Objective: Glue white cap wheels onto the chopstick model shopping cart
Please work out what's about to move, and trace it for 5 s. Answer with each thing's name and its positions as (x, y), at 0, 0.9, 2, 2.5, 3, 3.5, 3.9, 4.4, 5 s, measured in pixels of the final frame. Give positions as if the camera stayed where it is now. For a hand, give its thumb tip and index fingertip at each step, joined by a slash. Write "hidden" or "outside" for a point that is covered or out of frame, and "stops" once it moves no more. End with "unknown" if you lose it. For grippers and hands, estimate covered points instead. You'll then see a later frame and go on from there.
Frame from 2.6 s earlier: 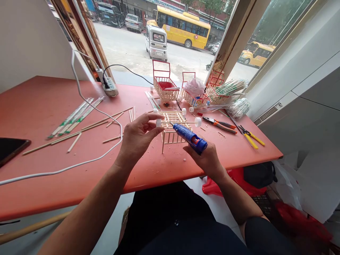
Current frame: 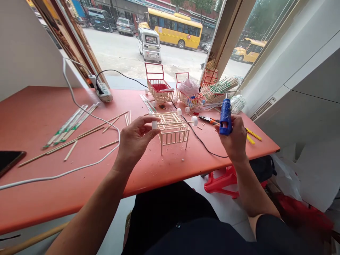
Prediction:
blue hot glue gun: (226, 117) (227, 120) (225, 124) stops
right hand: (213, 124)/(224, 120) (221, 121)/(229, 120) (194, 129)/(194, 113) (186, 124)/(186, 119) (186, 125)/(186, 116) (186, 123)/(188, 121) (185, 122)/(191, 125) (187, 122)/(196, 129) (189, 119)/(195, 129)

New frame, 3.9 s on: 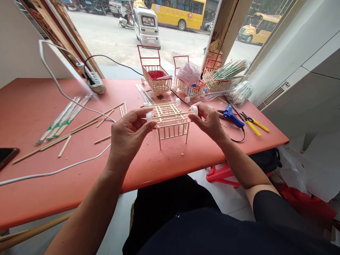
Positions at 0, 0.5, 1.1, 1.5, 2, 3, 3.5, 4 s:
right hand: (184, 113)/(191, 116) (187, 113)/(197, 121) (189, 110)/(197, 121) (189, 110)/(196, 122) (186, 113)/(194, 121) (183, 114)/(188, 113) stops

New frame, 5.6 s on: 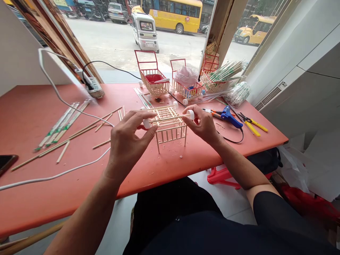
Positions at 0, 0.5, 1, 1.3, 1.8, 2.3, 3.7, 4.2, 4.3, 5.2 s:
left hand: (156, 125)/(159, 116) (156, 124)/(160, 117) (155, 123)/(162, 120) (156, 123)/(163, 120) (154, 123)/(161, 120) (154, 123)/(162, 120) (153, 122)/(146, 105) (131, 125)/(122, 129) (133, 126)/(124, 133) (127, 131)/(121, 132)
right hand: (179, 116)/(184, 117) (179, 116)/(184, 117) (180, 116)/(184, 116) (180, 116)/(184, 117) (185, 114)/(181, 112) stops

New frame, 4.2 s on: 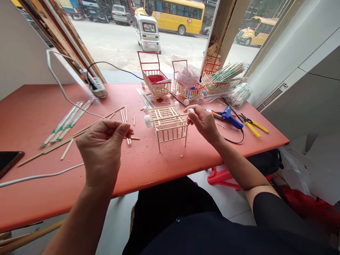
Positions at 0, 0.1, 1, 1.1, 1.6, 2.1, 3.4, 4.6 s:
left hand: (134, 124)/(125, 127) (135, 125)/(126, 131) (129, 130)/(123, 130) (130, 129)/(127, 134) (155, 133)/(143, 114) (153, 126)/(150, 115) (156, 124)/(152, 114) (156, 133)/(149, 114)

